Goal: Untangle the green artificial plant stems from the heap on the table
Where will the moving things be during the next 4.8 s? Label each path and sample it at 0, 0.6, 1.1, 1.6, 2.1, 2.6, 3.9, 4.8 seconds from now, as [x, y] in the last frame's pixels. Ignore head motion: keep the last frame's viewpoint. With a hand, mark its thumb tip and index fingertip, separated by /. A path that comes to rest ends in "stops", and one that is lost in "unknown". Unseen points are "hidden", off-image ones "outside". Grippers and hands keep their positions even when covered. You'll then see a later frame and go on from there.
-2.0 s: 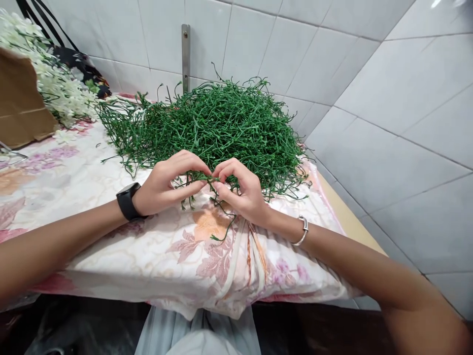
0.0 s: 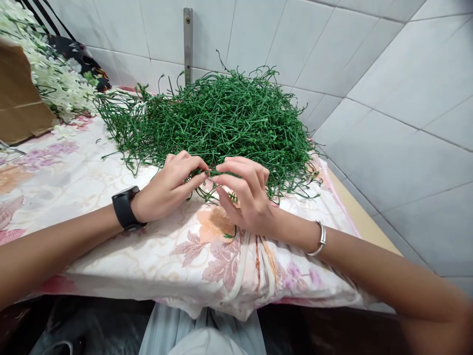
green artificial stem sprig: [209, 189] [211, 193] [218, 195] [222, 191] [218, 189] [216, 189] [220, 183] [219, 190]
left hand: [207, 175]/[209, 177] [213, 186]/[211, 188] [215, 193]/[214, 198] [215, 192]/[211, 193] [211, 187]/[209, 190] [208, 173]/[210, 172] [216, 189]/[232, 164] [216, 190]/[214, 184]
right hand: [223, 191]/[216, 182] [215, 192]/[213, 180] [226, 192]/[224, 199] [230, 179]/[226, 190] [226, 174]/[220, 186] [275, 126]/[261, 112] [233, 182]/[231, 177] [222, 195]/[219, 181]

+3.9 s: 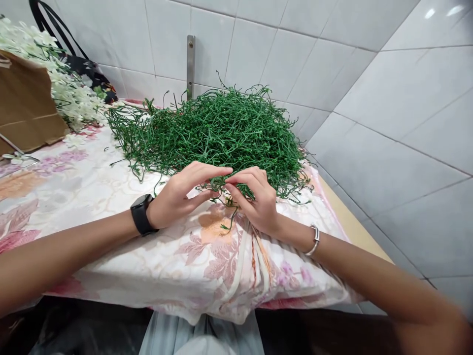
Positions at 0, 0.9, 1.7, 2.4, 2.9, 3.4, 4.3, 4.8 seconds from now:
green artificial stem sprig: [220, 188] [219, 194] [215, 198] [219, 194] [223, 195] [222, 197] stops
left hand: [216, 193]/[230, 171] [216, 194]/[214, 189] [211, 199]/[215, 194] [217, 197]/[219, 190] [218, 192]/[220, 190] [219, 195]/[216, 197] [218, 193]/[218, 196] [216, 196]/[219, 195]
right hand: [231, 188]/[229, 183] [222, 199]/[219, 186] [224, 202]/[226, 202] [225, 199]/[229, 199] [228, 190]/[221, 184] [227, 195]/[221, 191] [223, 195]/[223, 191] [218, 204]/[224, 194]

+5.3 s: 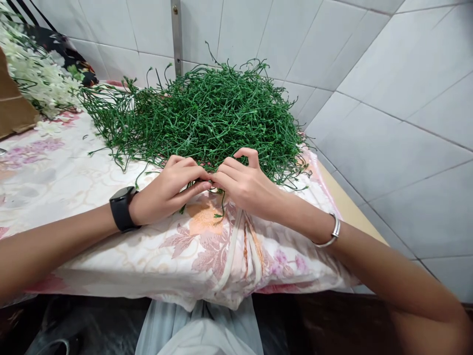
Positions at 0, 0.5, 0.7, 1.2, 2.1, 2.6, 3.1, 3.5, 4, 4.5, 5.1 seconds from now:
green artificial stem sprig: [211, 186] [210, 186] [211, 188] [211, 183] [205, 183] [204, 178] [207, 178] [209, 179] [212, 183] [213, 182] [210, 176]
left hand: [208, 186]/[209, 185] [207, 183]/[205, 185] [208, 184]/[207, 186] [205, 182]/[206, 188] [209, 187]/[208, 170] [207, 182]/[206, 166] [203, 178]/[205, 175] [203, 178]/[208, 177] [205, 181]/[205, 186] [203, 183]/[205, 189] [199, 174]/[201, 183]
right hand: [218, 180]/[217, 182] [218, 180]/[222, 184] [214, 184]/[222, 188] [215, 172]/[213, 187] [209, 174]/[215, 176] [209, 178]/[212, 175] [213, 177]/[218, 177] [213, 174]/[220, 173] [213, 176]/[211, 176] [219, 167]/[223, 189] [225, 156]/[224, 178]

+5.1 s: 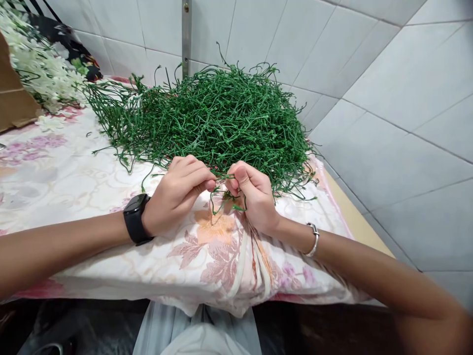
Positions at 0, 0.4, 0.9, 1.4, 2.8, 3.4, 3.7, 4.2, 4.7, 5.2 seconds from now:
green artificial stem sprig: [222, 184] [221, 183] [217, 184] [210, 181] [214, 189] [210, 189] [210, 189] [216, 186] stops
left hand: [211, 182]/[212, 190] [207, 178]/[206, 190] [198, 166]/[206, 174] [185, 174]/[204, 166] [217, 185]/[214, 180] [212, 186]/[209, 183] [207, 189]/[209, 182] [215, 186]/[218, 181] [214, 181]/[214, 176] [215, 185]/[218, 179]
right hand: [239, 164]/[236, 186] [242, 159]/[240, 178] [244, 160]/[232, 152] [230, 179]/[224, 175] [221, 187]/[220, 182] [212, 200]/[215, 184] [219, 193]/[214, 185] [231, 178]/[226, 180] [226, 185]/[219, 174] [224, 186]/[214, 167]

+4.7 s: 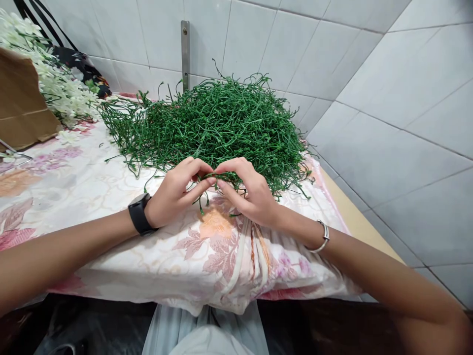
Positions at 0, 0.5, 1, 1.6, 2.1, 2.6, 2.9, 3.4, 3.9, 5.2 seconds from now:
green artificial stem sprig: [216, 181] [215, 184] [217, 184] [223, 191] [228, 195] [226, 196] [225, 196] [224, 195] [223, 194] hidden
left hand: [213, 180]/[213, 176] [214, 184]/[216, 179] [215, 184]/[215, 177] [217, 192]/[216, 200] [219, 195]/[220, 199] [219, 197]/[217, 203] [217, 198]/[217, 204] [211, 199]/[219, 204] [206, 188]/[207, 195] [167, 130]/[168, 122]
right hand: [223, 183]/[217, 174] [221, 184]/[212, 168] [226, 181]/[215, 179] [230, 166]/[231, 188] [222, 170]/[248, 191] [222, 174]/[253, 191] [224, 176]/[254, 193] [225, 179]/[258, 195] [293, 127]/[303, 161] [221, 195]/[202, 183]

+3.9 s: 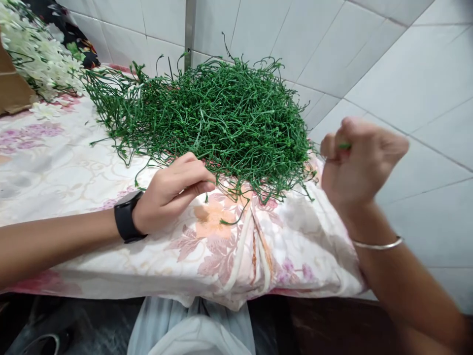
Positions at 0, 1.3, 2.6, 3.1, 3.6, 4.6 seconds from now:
small green stem piece: hidden hidden outside [204, 111] [244, 171] [241, 175]
left hand: [211, 185]/[212, 193] [171, 110]/[173, 98] outside [257, 128]/[276, 115] [241, 176]/[248, 148] [237, 181]/[235, 181]
right hand: [324, 119]/[329, 161] [225, 192]/[204, 178] [241, 65]/[205, 48] [296, 104]/[293, 75] [252, 181]/[252, 169] [252, 184]/[239, 179]

